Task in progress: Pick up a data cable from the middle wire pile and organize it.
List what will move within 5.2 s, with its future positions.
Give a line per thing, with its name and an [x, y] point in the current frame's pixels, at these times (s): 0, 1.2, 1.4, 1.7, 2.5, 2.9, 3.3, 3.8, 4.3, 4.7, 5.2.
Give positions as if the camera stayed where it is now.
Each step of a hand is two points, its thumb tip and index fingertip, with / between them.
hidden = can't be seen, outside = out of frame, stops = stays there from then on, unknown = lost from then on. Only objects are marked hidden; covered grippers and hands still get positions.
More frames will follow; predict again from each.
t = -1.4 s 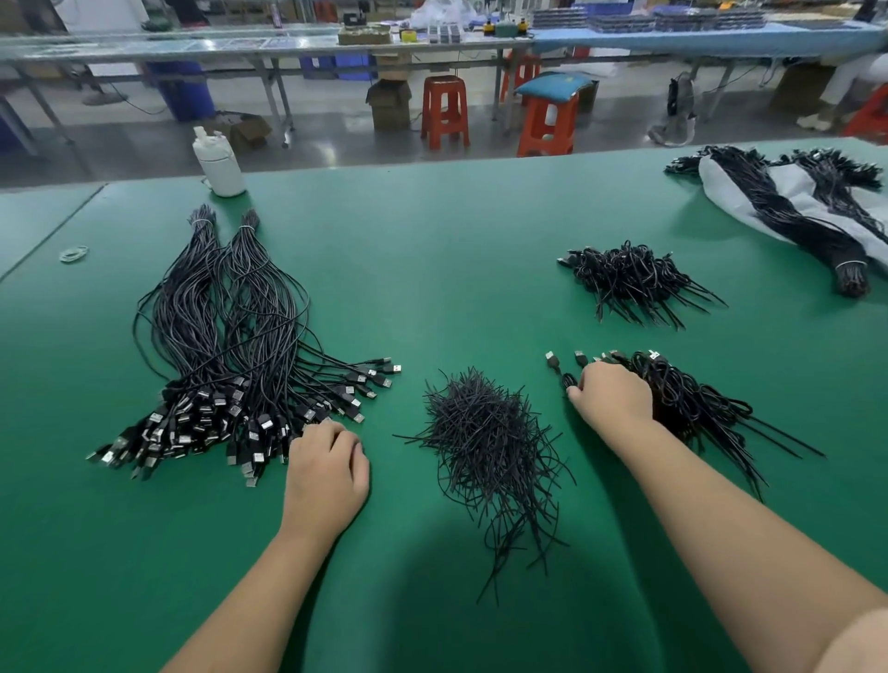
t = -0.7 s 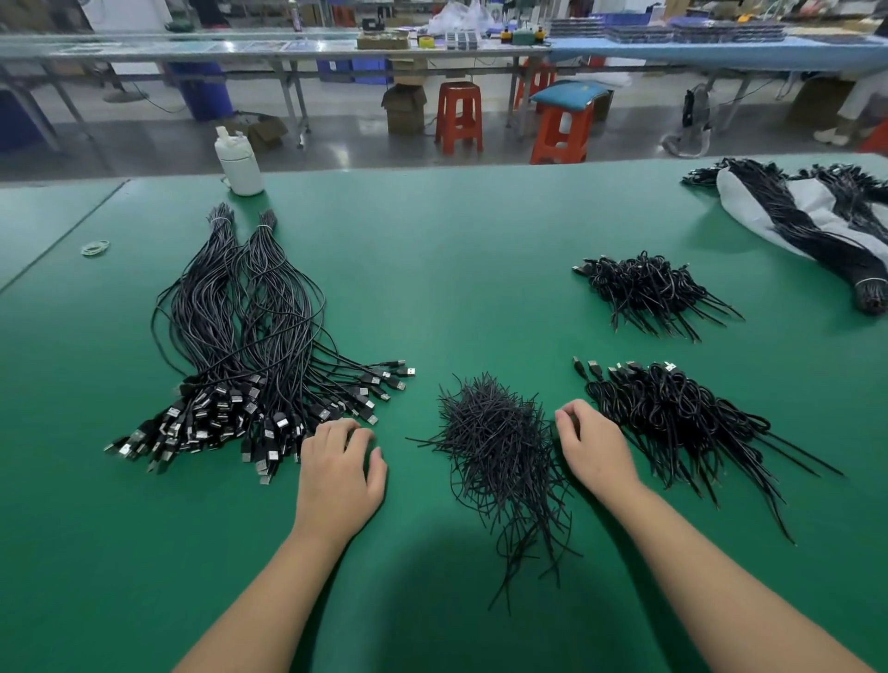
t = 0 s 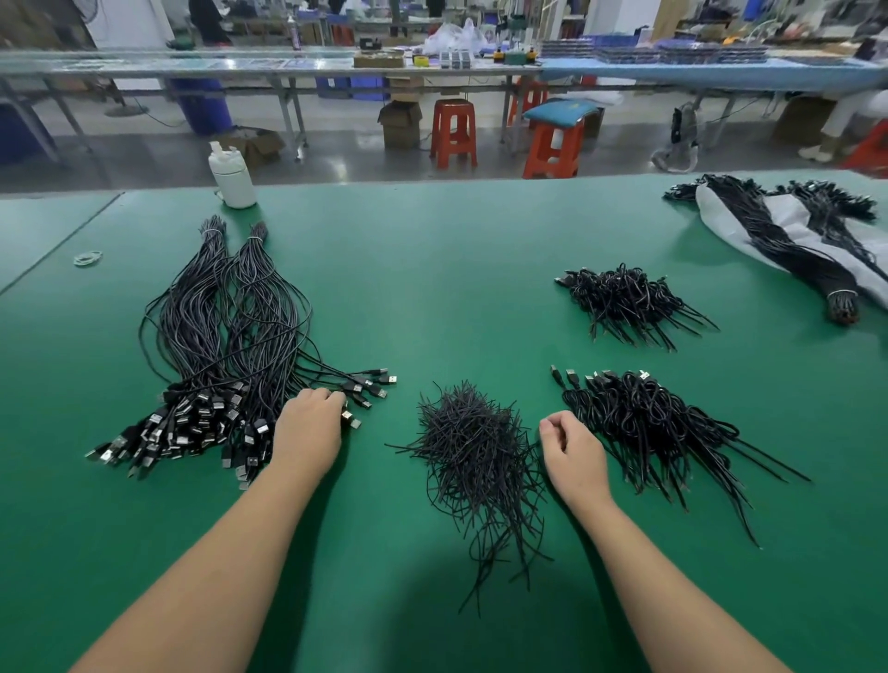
black USB data cable: hidden [415, 402] [415, 407] [414, 422] [415, 453] [398, 471] [388, 439] [366, 438] [381, 435] [379, 471] [362, 429]
left hand: [320, 418]/[335, 405] [402, 371]/[413, 363] [421, 394]/[454, 398] [414, 396]/[462, 406] [418, 463]/[414, 514] [409, 482]/[397, 519] [392, 448]/[416, 449] [299, 348]/[327, 349] [360, 409]/[388, 403] [363, 418]/[394, 438] [360, 405]/[393, 399]
right hand: [543, 424]/[539, 437] [430, 420]/[410, 461] [426, 424]/[420, 467] [420, 431]/[414, 477] [415, 420]/[385, 424] [393, 456]/[377, 467] [402, 431]/[385, 422] [404, 449]/[404, 486] [391, 444]/[407, 483] [411, 442]/[424, 481] [388, 435]/[400, 475]

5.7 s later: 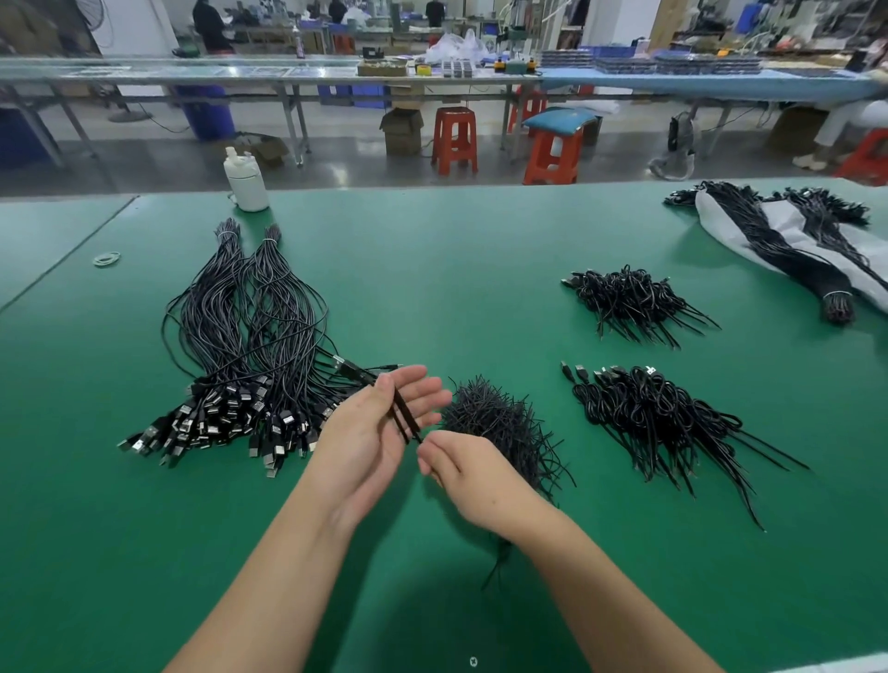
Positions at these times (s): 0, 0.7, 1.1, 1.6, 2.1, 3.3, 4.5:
black USB data cable: [402, 415] [424, 435] [439, 458] [434, 460] [442, 445] [441, 420] [514, 420]
left hand: [390, 375]/[426, 374] [445, 407]/[466, 431] [466, 427]/[487, 463] [467, 433]/[474, 471] [463, 418]/[469, 453] [461, 425]/[455, 432] [433, 456]/[438, 463]
right hand: [424, 447]/[429, 478] [409, 465]/[426, 442] [421, 483]/[449, 471] [429, 487]/[452, 467] [440, 468]/[453, 455] [453, 442]/[440, 455] [516, 431]/[509, 457]

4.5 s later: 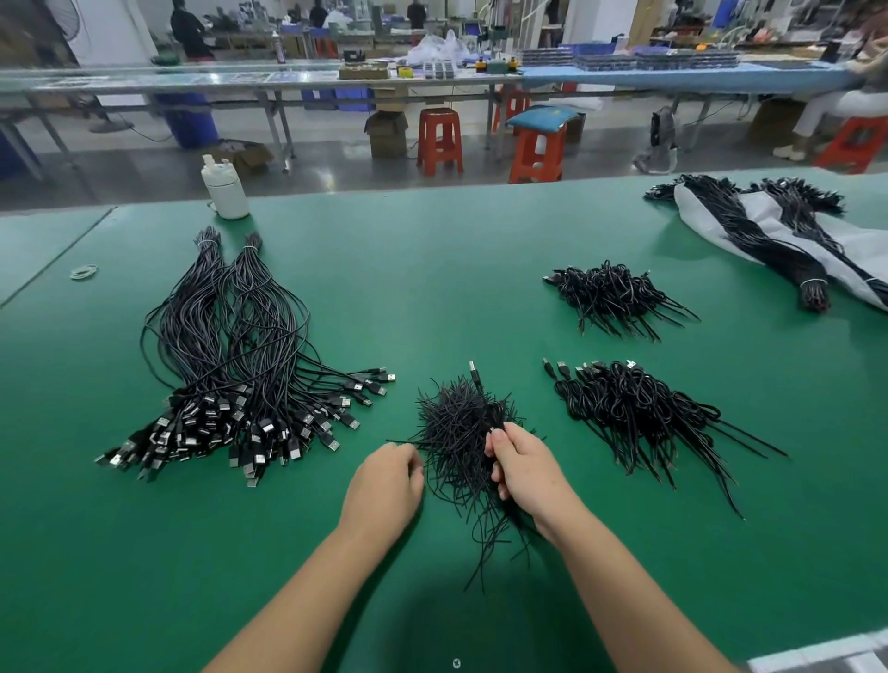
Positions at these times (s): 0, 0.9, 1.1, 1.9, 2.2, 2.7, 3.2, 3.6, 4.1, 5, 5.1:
black USB data cable: [493, 419] [447, 429] [446, 430] [435, 455] [429, 469] [429, 474] [429, 486] [441, 467] [450, 424] [449, 437] [445, 439]
black twist tie: [407, 443] [444, 443] [446, 445] [435, 449] [436, 460] [435, 466] [433, 476] [434, 446] [441, 424] [435, 426] [434, 427]
left hand: [414, 458]/[420, 465] [436, 452]/[444, 452] [426, 448]/[429, 449] [426, 439]/[430, 451] [434, 456]/[428, 463] [442, 439]/[429, 477] [425, 471]/[426, 479] [429, 449]/[431, 453] [434, 422]/[433, 428] [424, 425]/[427, 429] [425, 428]/[429, 432]
right hand: [495, 430]/[488, 457] [452, 440]/[463, 462] [453, 437]/[460, 463] [428, 457]/[443, 473] [433, 474]/[447, 487] [434, 483]/[457, 497] [422, 489]/[445, 481] [451, 448]/[438, 426] [446, 423]/[452, 454] [462, 423]/[432, 416] [455, 431]/[429, 419]

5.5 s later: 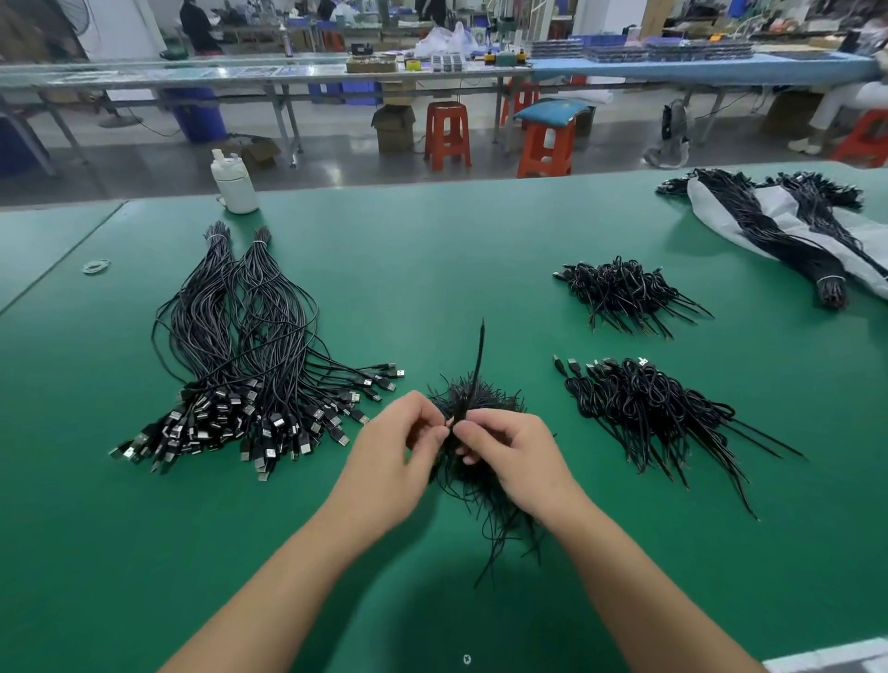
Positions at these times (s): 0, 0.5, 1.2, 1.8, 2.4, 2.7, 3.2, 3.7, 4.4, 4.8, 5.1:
black USB data cable: [458, 429] [473, 444] [472, 430] [481, 428] [599, 376] hidden hidden hidden hidden hidden hidden
black USB data cable: hidden hidden hidden hidden hidden hidden hidden [368, 373] [416, 414] [450, 383] [446, 392]
left hand: [440, 427]/[439, 434] [449, 442]/[449, 443] [447, 432]/[448, 438] [447, 436]/[441, 422] [371, 444]/[357, 428] [371, 444]/[358, 431] [372, 438]/[376, 426] [379, 378]/[371, 374] [417, 386]/[409, 393] [457, 357]/[448, 365] [454, 368]/[487, 369]
right hand: [454, 426]/[447, 438] [462, 422]/[461, 408] [458, 443]/[456, 449] [480, 420]/[500, 455] [597, 377]/[624, 383] [552, 385]/[573, 414] [552, 415]/[564, 448] [557, 414]/[568, 446] [565, 397]/[559, 429] [454, 391]/[430, 413] [451, 392]/[438, 420]

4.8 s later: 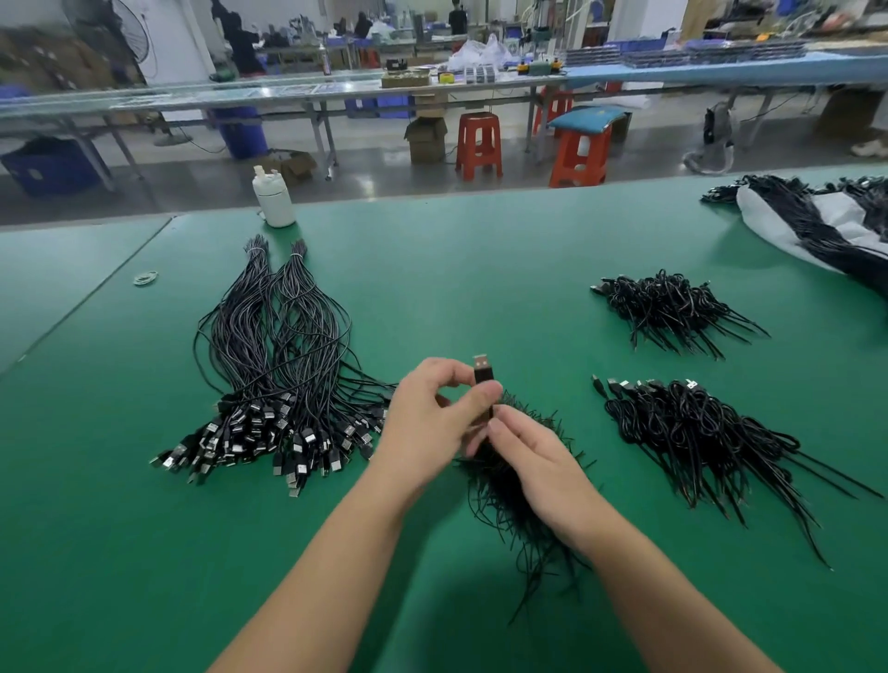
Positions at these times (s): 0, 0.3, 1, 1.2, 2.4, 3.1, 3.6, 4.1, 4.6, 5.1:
black USB data cable: [487, 409] [482, 419] [471, 427] [466, 427] [434, 492] [414, 489] [420, 469] [429, 496] [439, 501] [458, 501]
left hand: [495, 382]/[485, 390] [491, 394]/[526, 395] [463, 387]/[510, 390] [456, 387]/[505, 387] [413, 414]/[440, 439] [380, 410]/[414, 414] [434, 480]/[451, 511] [424, 447]/[449, 462] [450, 465]/[482, 492] [449, 470]/[440, 517]
right hand: [490, 417]/[466, 440] [488, 419]/[474, 449] [478, 436]/[474, 477] [476, 438]/[472, 480] [449, 473]/[466, 516] [440, 478]/[454, 520] [446, 451]/[448, 490] [441, 503]/[438, 529] [425, 524]/[429, 478] [451, 510]/[469, 510]

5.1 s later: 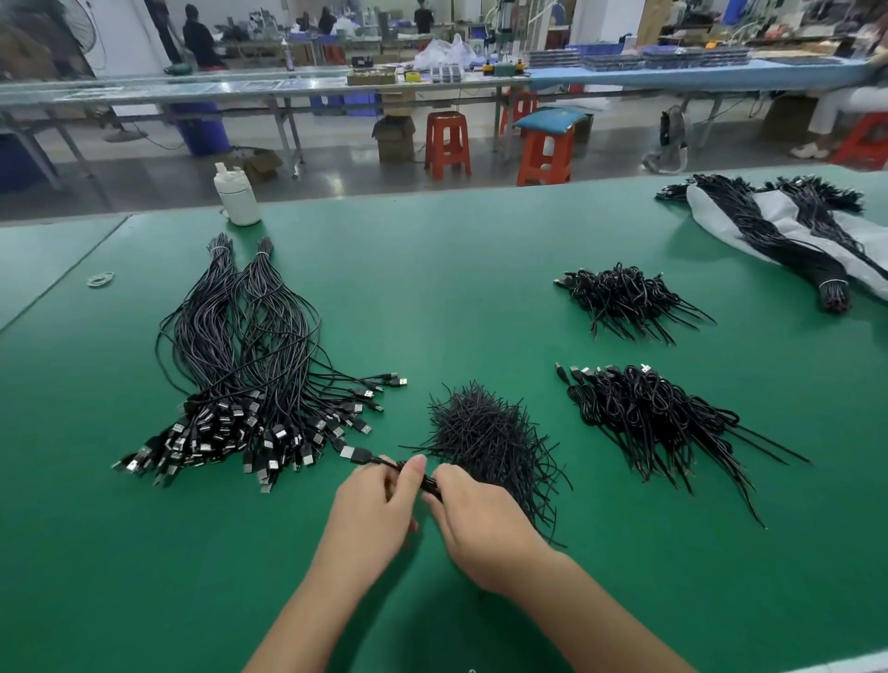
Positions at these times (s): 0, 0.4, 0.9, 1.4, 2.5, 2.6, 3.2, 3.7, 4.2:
black USB data cable: [427, 484] [427, 494] [473, 450] [465, 454] [454, 449] [452, 452] [444, 466] [455, 458] [454, 478]
black twist tie: hidden hidden [417, 448] [414, 452] [420, 446] [423, 447] [438, 473] [459, 467] hidden
left hand: [418, 454]/[410, 500] [428, 471]/[419, 490] [395, 443]/[403, 426] [392, 450]/[401, 451] [408, 452]/[413, 451] [410, 454]/[416, 453] [431, 477]/[448, 483] [442, 480]/[446, 485] [446, 462]/[458, 471]
right hand: [421, 492]/[439, 493] [419, 504]/[401, 485] [476, 455]/[471, 484] [469, 462]/[468, 493] [456, 461]/[452, 486] [454, 465]/[452, 477] [450, 474]/[442, 491] [458, 468]/[461, 494] [457, 481]/[452, 498]

